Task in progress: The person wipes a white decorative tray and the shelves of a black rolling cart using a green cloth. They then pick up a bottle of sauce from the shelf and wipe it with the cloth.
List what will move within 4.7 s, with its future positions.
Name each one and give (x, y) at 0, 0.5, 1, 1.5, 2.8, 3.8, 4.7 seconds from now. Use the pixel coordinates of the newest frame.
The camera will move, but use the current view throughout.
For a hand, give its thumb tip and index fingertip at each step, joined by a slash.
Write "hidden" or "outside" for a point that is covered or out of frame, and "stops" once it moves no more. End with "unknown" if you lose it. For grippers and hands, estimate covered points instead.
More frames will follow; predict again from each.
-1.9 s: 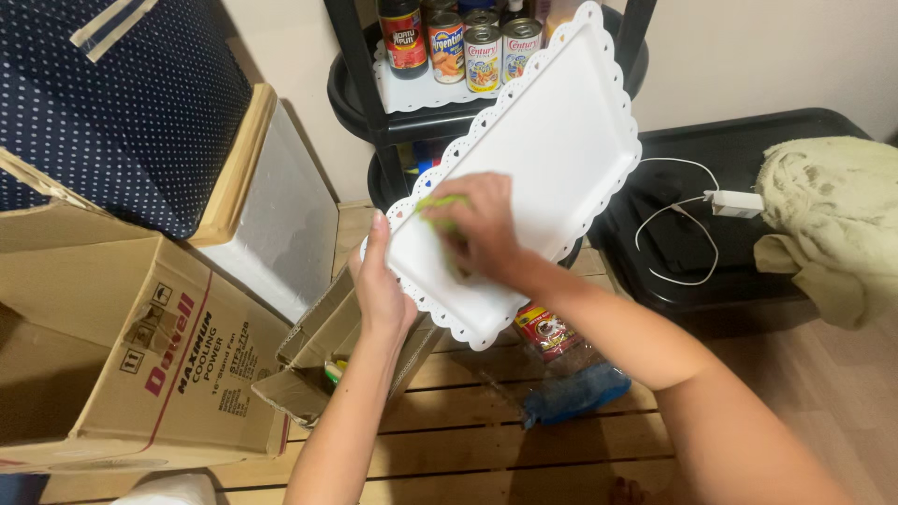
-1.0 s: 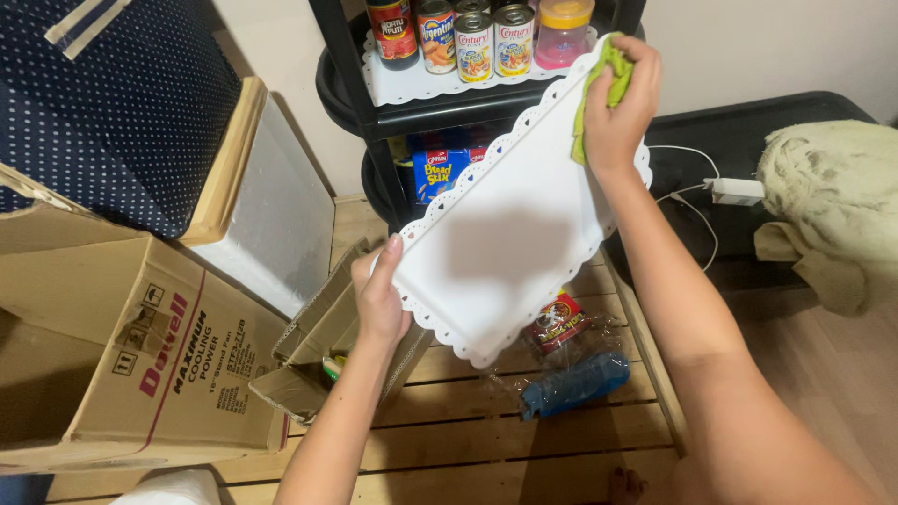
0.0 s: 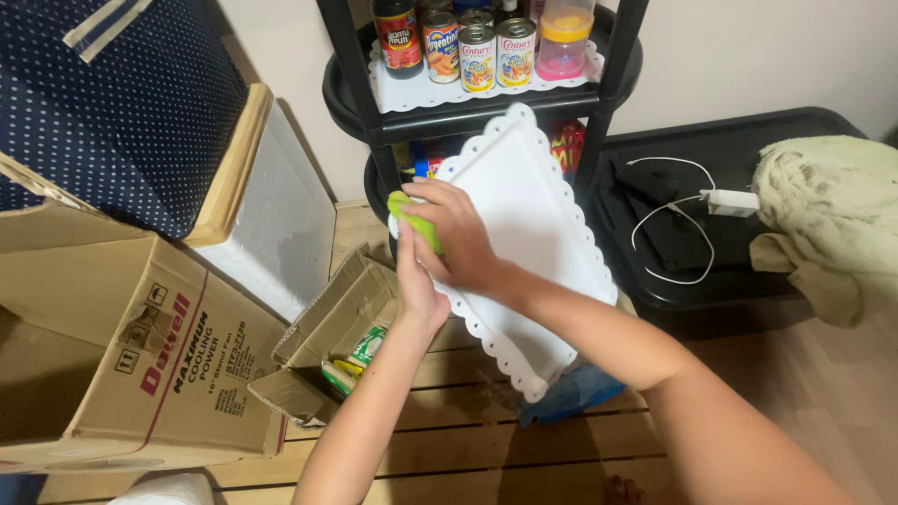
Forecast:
white scalloped tray: (511, 250) (500, 233) (483, 235) (435, 208) (405, 305) (368, 317) (393, 305)
green cloth: (415, 222) (412, 220) (470, 145) (491, 178) (525, 280) (427, 324) (474, 247)
left hand: (398, 225)/(425, 208) (381, 230)/(418, 206) (378, 230)/(413, 207) (337, 227)/(367, 195) (356, 237)/(358, 241) (305, 238)/(302, 243) (350, 243)/(349, 249)
right hand: (416, 235)/(412, 211) (416, 236)/(413, 219) (469, 158)/(471, 145) (489, 186)/(494, 174) (515, 267)/(514, 261) (401, 301)/(394, 284) (463, 264)/(464, 245)

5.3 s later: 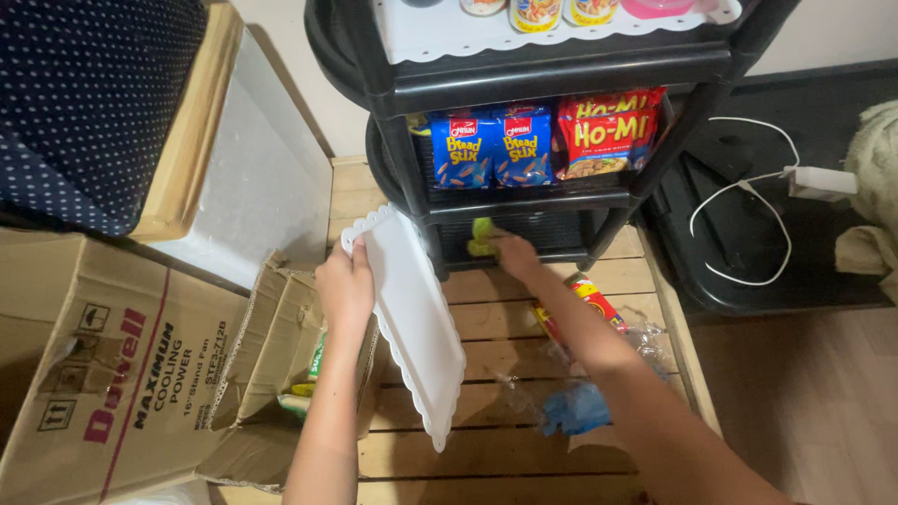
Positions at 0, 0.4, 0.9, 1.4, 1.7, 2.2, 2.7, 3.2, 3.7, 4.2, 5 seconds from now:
green cloth: (481, 237) (529, 240) (450, 250) (534, 242) (551, 238) (421, 240) (436, 261) (427, 244) (504, 257) (612, 221) (618, 210)
left hand: (357, 238)/(357, 238) (360, 240)/(359, 244) (355, 239)/(354, 247) (355, 239)/(351, 251) (348, 239)/(343, 253) (350, 244)/(344, 264) (351, 247)/(346, 264) (353, 244)/(347, 263) (359, 242)/(351, 261) (369, 239)/(361, 244) (367, 238)/(358, 247)
right hand: (501, 249)/(481, 240) (537, 235)/(529, 220) (461, 274)/(451, 251) (543, 262)/(539, 237) (563, 252)/(561, 237) (424, 243)/(438, 216) (443, 265)/(439, 239) (432, 246)/(438, 216) (514, 254)/(517, 237) (610, 222)/(644, 197) (605, 207)/(625, 197)

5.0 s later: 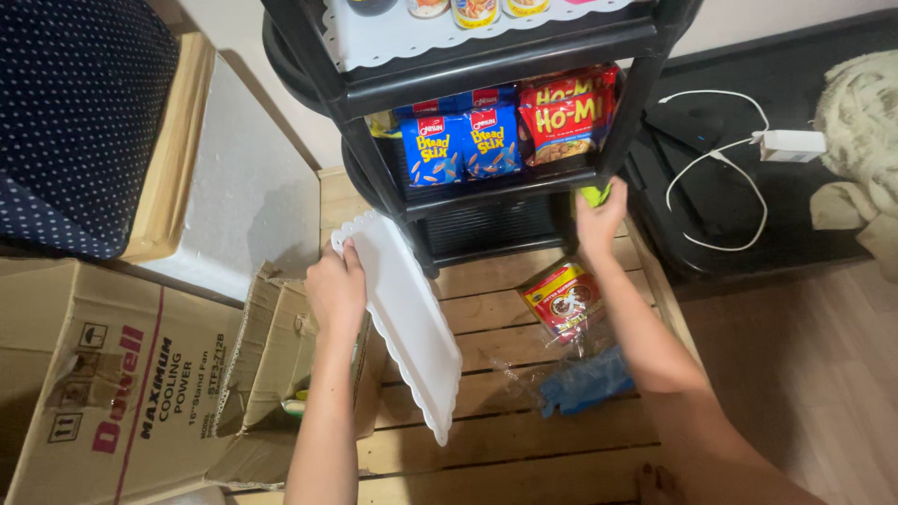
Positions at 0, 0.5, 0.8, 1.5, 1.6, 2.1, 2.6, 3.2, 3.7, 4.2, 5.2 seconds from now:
green cloth: (595, 194) (576, 210) (567, 236) (404, 157) (374, 143) (388, 199) (422, 215) (534, 186) (692, 122) (625, 123) (627, 124)
right hand: (582, 192)/(601, 180) (564, 214)/(586, 195) (565, 234)/(582, 215) (405, 173)/(427, 125) (365, 143)/(394, 100) (396, 211)/(397, 165) (449, 228)/(426, 209) (565, 224)/(548, 187) (709, 122)/(736, 105) (616, 136)/(647, 92) (584, 157)/(626, 116)

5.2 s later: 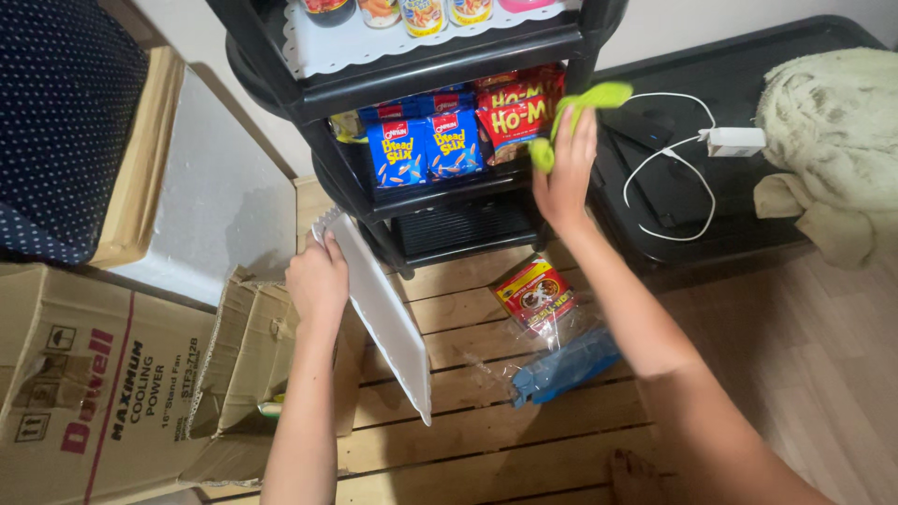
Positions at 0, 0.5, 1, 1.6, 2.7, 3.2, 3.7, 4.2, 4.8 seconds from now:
green cloth: (575, 115) (567, 107) (557, 170) (580, 52) (596, 59) (451, 77) (357, 105) (530, 61) (333, 127)
right hand: (540, 148)/(572, 107) (562, 117)/(598, 71) (553, 183)/(577, 144) (554, 87)/(589, 37) (601, 75)/(621, 33) (424, 93)/(436, 35) (387, 127)/(330, 83) (546, 94)/(531, 32) (345, 148)/(315, 109)

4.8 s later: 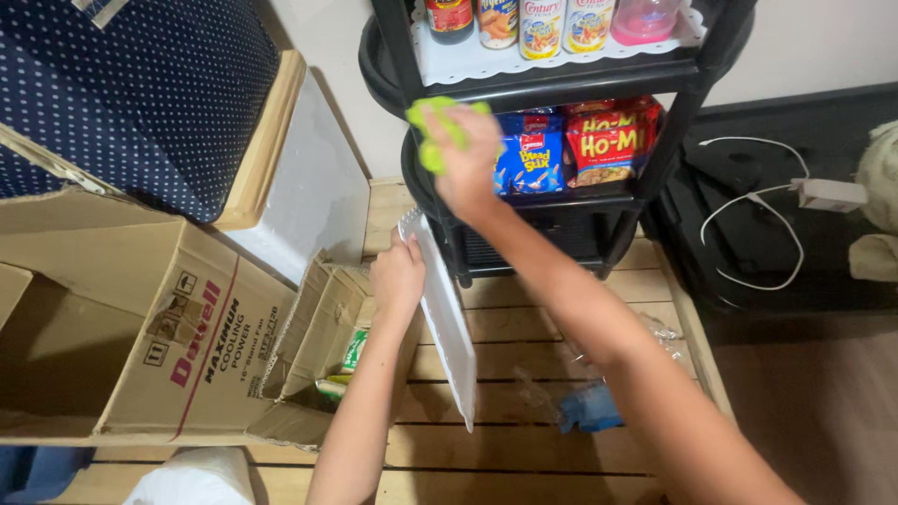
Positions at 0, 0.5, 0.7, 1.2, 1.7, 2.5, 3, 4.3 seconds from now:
white scalloped tray: (445, 314) (446, 312) (446, 309) (446, 308) (445, 304) (442, 296) stops
green cloth: (438, 129) (451, 196) (455, 207) (536, 221) (550, 260) (478, 255) (550, 237) (544, 240)
right hand: (443, 150)/(428, 111) (449, 214)/(429, 185) (455, 229)/(434, 200) (536, 246)/(517, 216) (559, 268)/(557, 243) (490, 273)/(473, 256) (548, 238)/(539, 224) (547, 248)/(542, 229)

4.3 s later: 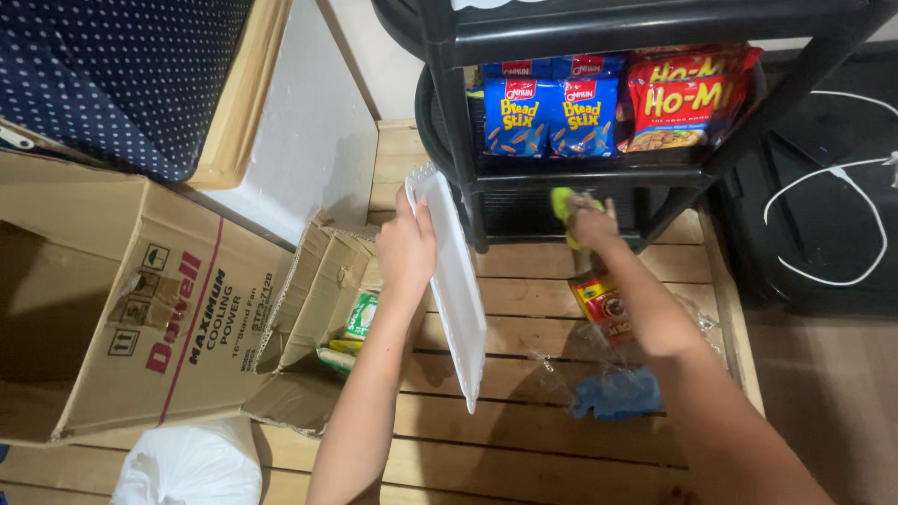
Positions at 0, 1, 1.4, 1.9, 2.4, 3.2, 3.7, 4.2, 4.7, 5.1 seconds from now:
green cloth: (568, 212) (675, 226) (672, 198) (662, 237) (633, 207) (655, 243) (634, 211) (662, 227) (579, 198) (621, 194)
right hand: (571, 222)/(567, 199) (699, 228)/(710, 209) (663, 204)/(714, 178) (663, 234)/(681, 210) (662, 225)/(653, 209) (666, 243)/(663, 227) (649, 214)/(642, 200) (676, 217)/(679, 209) (592, 202)/(592, 187) (598, 214)/(611, 187)

